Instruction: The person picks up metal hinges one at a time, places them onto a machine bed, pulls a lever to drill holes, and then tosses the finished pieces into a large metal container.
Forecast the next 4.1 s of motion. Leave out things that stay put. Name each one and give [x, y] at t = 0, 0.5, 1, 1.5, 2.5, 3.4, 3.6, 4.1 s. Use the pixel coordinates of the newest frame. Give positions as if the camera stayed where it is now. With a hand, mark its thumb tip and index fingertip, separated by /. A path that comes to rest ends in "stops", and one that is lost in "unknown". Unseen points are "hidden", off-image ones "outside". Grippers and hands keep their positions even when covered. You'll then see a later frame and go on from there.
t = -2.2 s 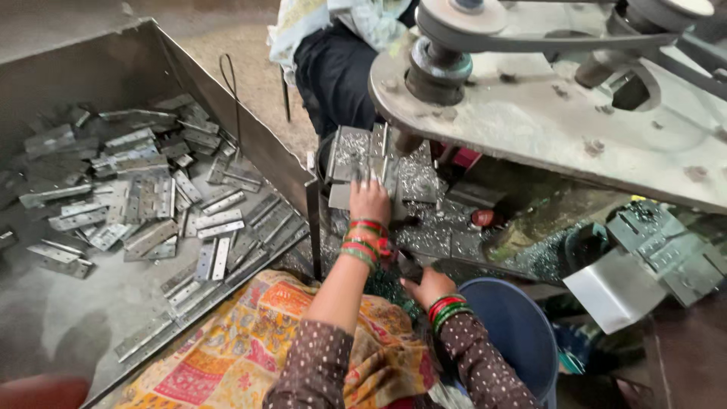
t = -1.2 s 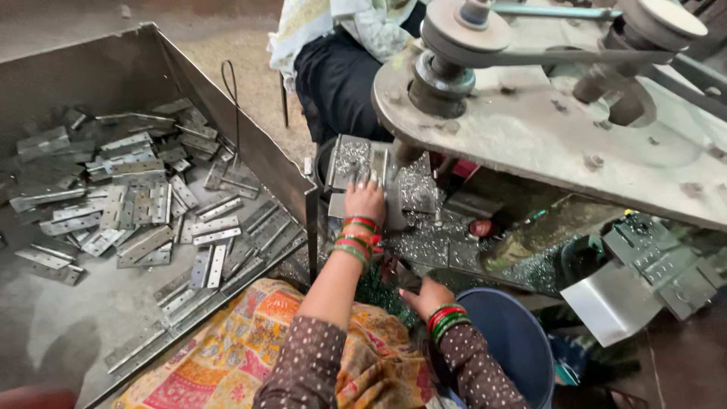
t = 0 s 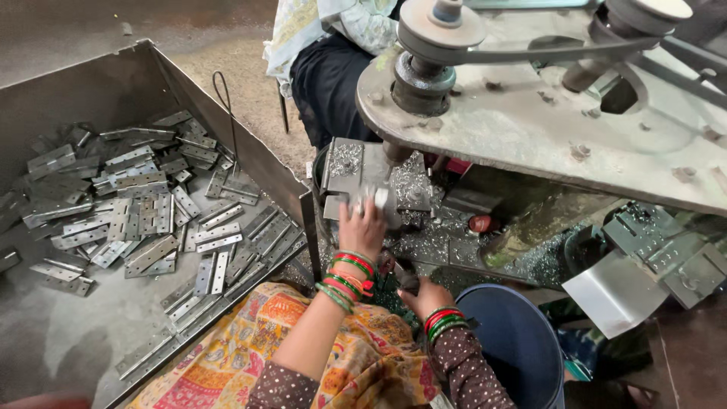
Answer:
drill press lever handle: [407, 278] [408, 283] [407, 285] [408, 281] [407, 277] [408, 292] [406, 284] [421, 280]
steel hinge: [375, 198] [379, 215] [372, 190] [373, 187] [373, 182] [373, 174] [370, 162] [377, 161]
left hand: [380, 217]/[375, 207] [399, 234]/[378, 222] [381, 212]/[374, 204] [374, 211]/[375, 209] [379, 211]/[377, 207] [373, 205]/[374, 204] [373, 193]/[374, 192] [272, 230]/[267, 208]
right hand: [399, 293]/[422, 287] [399, 295]/[420, 291] [400, 300]/[418, 297] [401, 300]/[423, 296] [401, 291]/[424, 289] [402, 302]/[421, 296] [400, 298]/[418, 296] [415, 292]/[432, 287]

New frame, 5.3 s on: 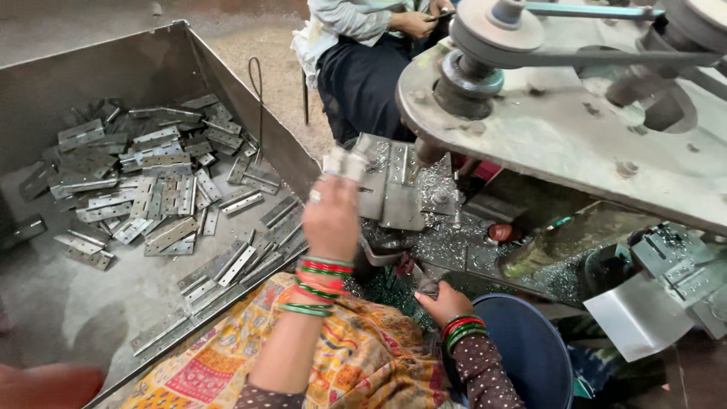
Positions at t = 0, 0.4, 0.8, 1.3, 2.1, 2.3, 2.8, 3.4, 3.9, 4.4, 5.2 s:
drill press lever handle: [426, 283] [423, 282] [423, 282] [420, 287] [420, 282] [416, 304] [416, 304] [419, 293] [424, 282] [422, 285] [422, 278]
steel hinge: [345, 166] [386, 209] [396, 192] [393, 183] [395, 180] [394, 184] [396, 173] [400, 160] [410, 228] [397, 199] [396, 185]
left hand: [353, 194]/[354, 175] [400, 228]/[378, 202] [397, 223]/[394, 210] [395, 209]/[393, 205] [395, 205]/[394, 202] [395, 208]/[395, 205] [394, 200]/[394, 200] [396, 195]/[397, 195] [402, 237]/[404, 223] [394, 221]/[395, 208] [398, 202]/[394, 194]
right hand: [417, 293]/[437, 292] [416, 293]/[437, 291] [415, 294]/[437, 293] [413, 301]/[430, 301] [412, 300]/[432, 298] [411, 308]/[430, 302] [411, 311]/[431, 300] [412, 309]/[431, 301] [416, 290]/[434, 292] stops

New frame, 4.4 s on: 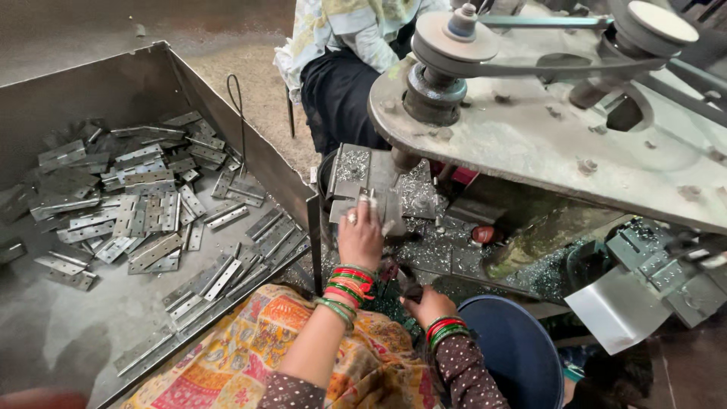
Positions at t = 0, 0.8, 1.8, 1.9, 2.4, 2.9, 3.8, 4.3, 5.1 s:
steel hinge: [381, 204] [380, 191] [382, 185] [378, 177] [380, 169] stops
steel hinge: [219, 277] [219, 277] [219, 277] [219, 277] [219, 277] [219, 277] [225, 263] [272, 230] [380, 216]
left hand: [379, 226]/[379, 214] [382, 208]/[379, 200] [381, 209]/[380, 203] [382, 205]/[381, 198] [382, 203]/[382, 200] [298, 224]/[289, 211] [238, 277]/[225, 268] [255, 243]/[256, 227] [384, 244]/[373, 228]

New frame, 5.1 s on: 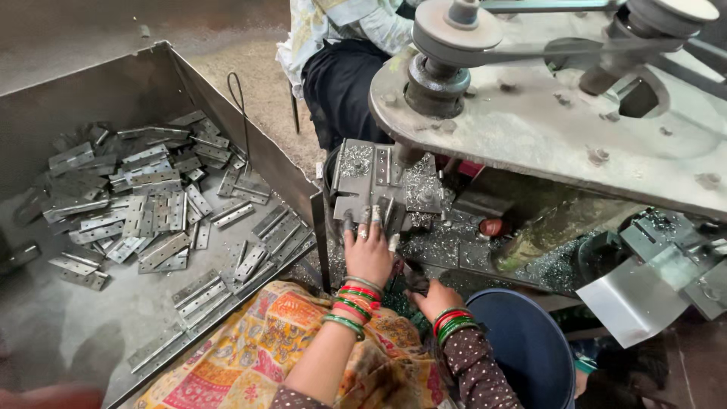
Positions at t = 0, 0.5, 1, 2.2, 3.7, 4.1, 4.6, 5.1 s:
drill press lever handle: [417, 282] [419, 281] [414, 302] [418, 288] [417, 275] [417, 278] [418, 279] [417, 289]
steel hinge: [383, 214] [381, 191] [382, 190] [384, 180] [392, 226] [383, 202] [379, 193] [381, 192]
left hand: [388, 240]/[377, 225] [385, 219]/[381, 207] [390, 209]/[384, 206] [384, 203]/[384, 200] [393, 232]/[395, 219] [393, 217]/[378, 202] [388, 213]/[381, 203] [385, 213]/[382, 204]
right hand: [409, 293]/[430, 290] [409, 293]/[431, 290] [408, 309]/[428, 303] [411, 296]/[430, 293] [409, 286]/[427, 284] [410, 289]/[433, 283] [411, 291]/[433, 289] [410, 296]/[431, 300]

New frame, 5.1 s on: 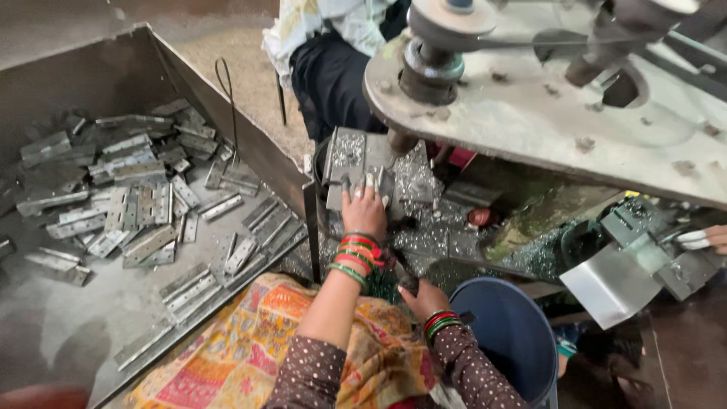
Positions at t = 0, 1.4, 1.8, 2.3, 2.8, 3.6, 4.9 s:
steel hinge: [374, 182] [375, 169] [376, 163] [377, 153] [381, 147] stops
steel hinge: [241, 256] [241, 256] [241, 256] [241, 256] [241, 256] [245, 248] [374, 184]
left hand: [377, 203]/[375, 194] [378, 199]/[375, 196] [378, 191]/[374, 191] [379, 189]/[379, 186] [265, 255]/[261, 234] [240, 265]/[241, 260] [379, 215]/[378, 211]
right hand: [400, 287]/[420, 290] [397, 294]/[414, 296] [397, 297]/[416, 295] [400, 295]/[421, 288] [409, 282]/[430, 276] [409, 281]/[430, 279] [403, 285]/[425, 284]

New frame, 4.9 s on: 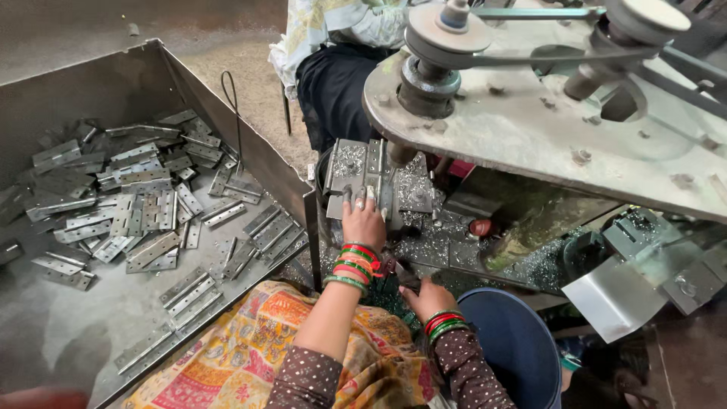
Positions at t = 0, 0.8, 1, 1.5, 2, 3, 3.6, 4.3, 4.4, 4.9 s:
steel hinge: [374, 190] [376, 176] [378, 188] [375, 179] [378, 181] [377, 165] [382, 201] [374, 196] [363, 196] [375, 190]
left hand: [378, 220]/[376, 216] [377, 207]/[375, 205] [382, 218]/[381, 213] [379, 211]/[376, 210] [379, 210]/[378, 208] [374, 194]/[375, 196] [381, 232]/[377, 226] [377, 215]/[376, 204] [371, 217]/[363, 196] [384, 214]/[376, 204]

